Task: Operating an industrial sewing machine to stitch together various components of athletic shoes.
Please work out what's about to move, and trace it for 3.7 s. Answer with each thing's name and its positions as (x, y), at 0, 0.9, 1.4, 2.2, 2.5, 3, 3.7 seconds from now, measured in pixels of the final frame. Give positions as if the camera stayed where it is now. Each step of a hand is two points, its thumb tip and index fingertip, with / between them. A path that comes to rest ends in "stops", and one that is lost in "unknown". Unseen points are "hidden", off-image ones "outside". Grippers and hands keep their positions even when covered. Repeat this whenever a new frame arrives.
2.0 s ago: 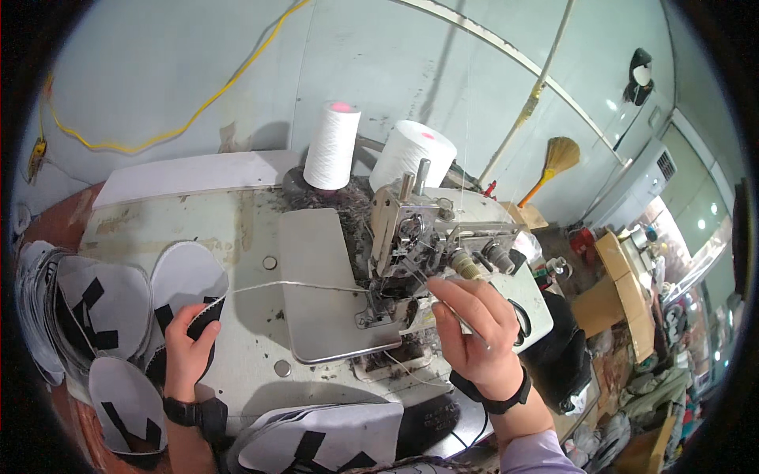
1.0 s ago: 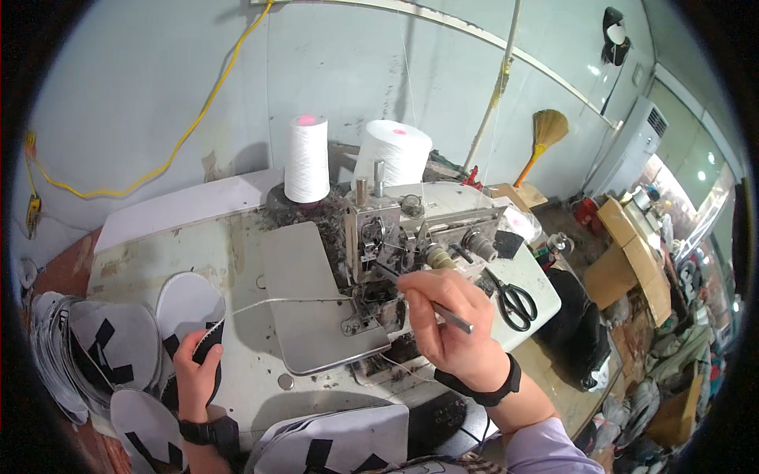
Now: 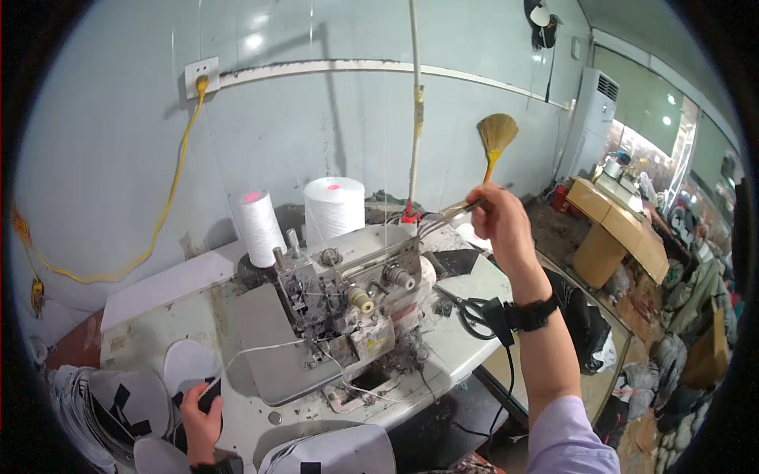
metal tweezers: (457, 210) (424, 198) (420, 208) (412, 225) stops
white and black shoe upper: (193, 379) (196, 397) (196, 397) (196, 397) (196, 397) (193, 394) (199, 415)
white and black shoe upper: hidden hidden hidden hidden hidden outside (302, 393)
stack of unstitched shoe uppers: (330, 454) (330, 454) (330, 454) (379, 453) (412, 443) outside outside
left hand: (216, 403)/(205, 390) (138, 416)/(122, 405) outside (300, 458)/(295, 440) (328, 435)/(325, 421) (232, 399)/(217, 379) (287, 435)/(252, 382)
right hand: (488, 188)/(470, 202) (424, 170)/(419, 189) (402, 211)/(398, 219) (498, 361)/(492, 351) (465, 402)/(463, 381) (366, 458)/(337, 434) (343, 363)/(341, 351)

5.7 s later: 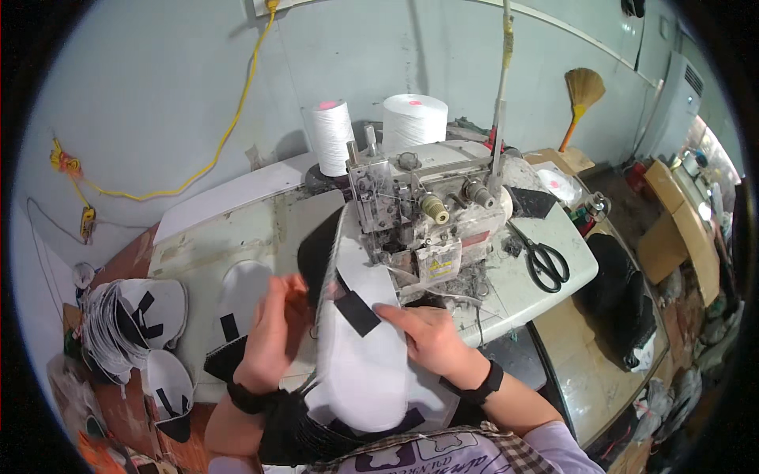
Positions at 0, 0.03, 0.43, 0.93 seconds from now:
white and black shoe upper: (356, 314) (344, 314) (318, 261) (309, 274)
left hand: (263, 277)/(313, 282) (257, 272)/(308, 277) (248, 243)/(265, 239) (355, 334)/(361, 306)
right hand: (396, 333)/(381, 306) (399, 331)/(383, 305) (391, 318)/(373, 295) (391, 350)/(389, 334)

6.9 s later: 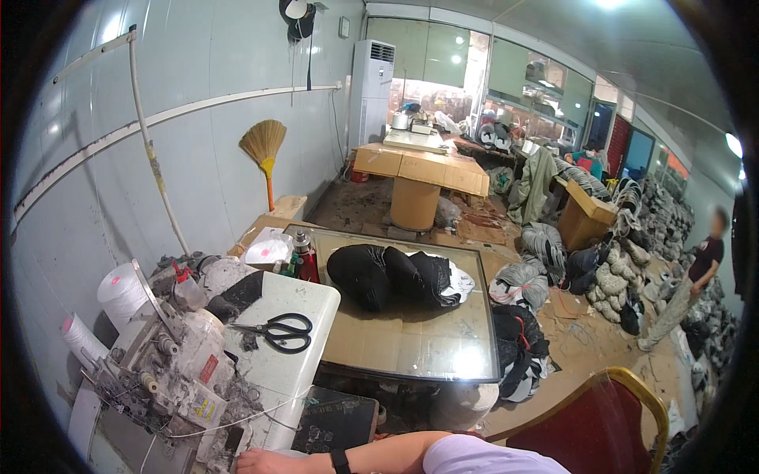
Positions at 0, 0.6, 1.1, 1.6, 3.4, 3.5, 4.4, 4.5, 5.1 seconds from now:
white and black shoe upper: hidden hidden hidden outside outside outside (141, 434) (139, 436) outside
right hand: outside outside outside (220, 442)/(219, 439) (207, 470)/(192, 469) (210, 468)/(194, 468) outside/(204, 472) outside (226, 471)/(199, 465)

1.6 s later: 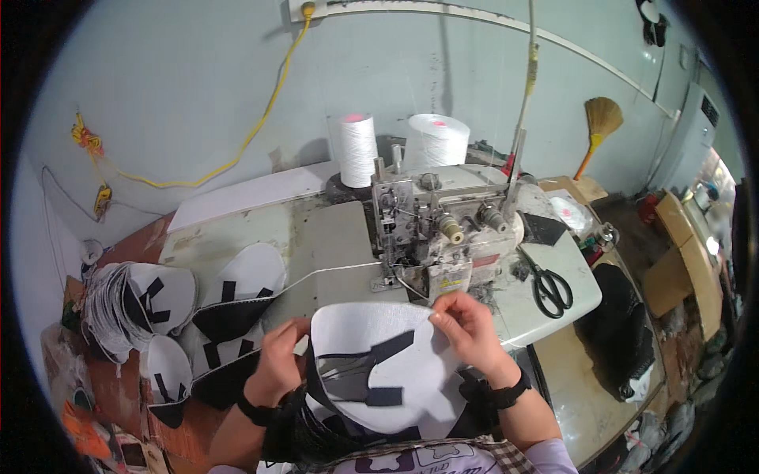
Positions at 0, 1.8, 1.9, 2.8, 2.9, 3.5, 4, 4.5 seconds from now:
white and black shoe upper: (379, 367) (309, 289) (307, 298) (365, 251) (362, 251) (360, 321) (339, 275) (321, 283)
left hand: (320, 341)/(318, 325) (276, 342)/(263, 320) (286, 358)/(282, 342) (327, 333)/(338, 325) (323, 331)/(332, 318) (290, 281)/(328, 292) (281, 243)/(312, 243) (273, 308)/(281, 294)
right hand: (429, 319)/(431, 317) (383, 324)/(369, 311) (387, 325)/(372, 312) (399, 345)/(385, 326) (390, 349)/(380, 336) (400, 340)/(388, 318) (399, 333)/(386, 309) (397, 317)/(385, 294)

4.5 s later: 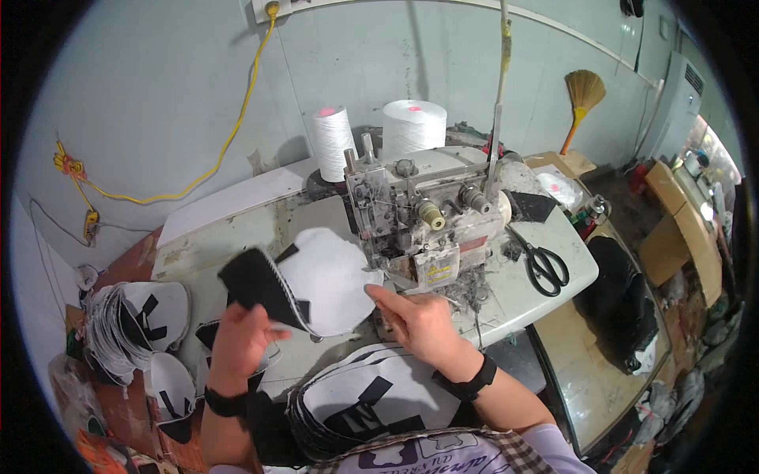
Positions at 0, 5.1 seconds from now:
white and black shoe upper: (306, 282) (263, 252)
right hand: (386, 309)/(372, 286) (538, 447)/(540, 449)

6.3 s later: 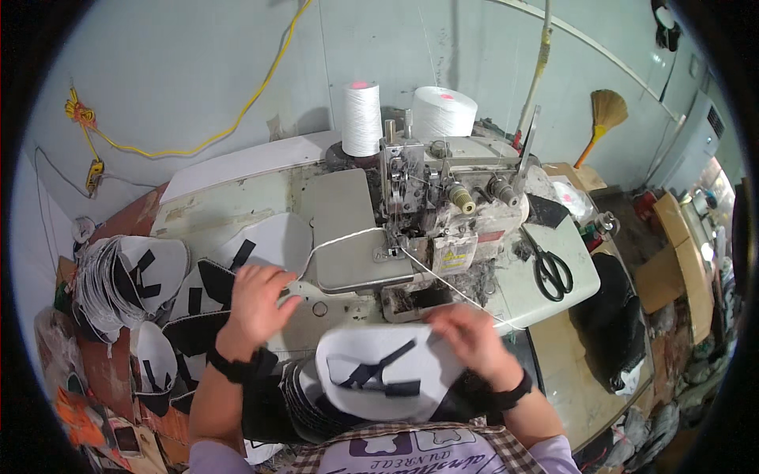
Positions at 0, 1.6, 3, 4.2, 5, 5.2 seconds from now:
white and black shoe upper: (259, 255) (210, 282) stops
white and black shoe upper: (385, 373) (374, 246) (325, 244) (268, 241) stops
white and black shoe upper: hidden (363, 382) (363, 382) (320, 271) (377, 284) (350, 269)
left hand: (291, 298)/(291, 281) (321, 321)/(326, 324) (355, 278)/(352, 268) (288, 304)/(294, 300) (300, 261)/(338, 268) (291, 234)/(317, 237)
right hand: (432, 330)/(433, 322) (410, 316)/(394, 296) (382, 347)/(385, 328) (392, 297)/(376, 279) (396, 321)/(389, 285) (404, 320)/(390, 282)

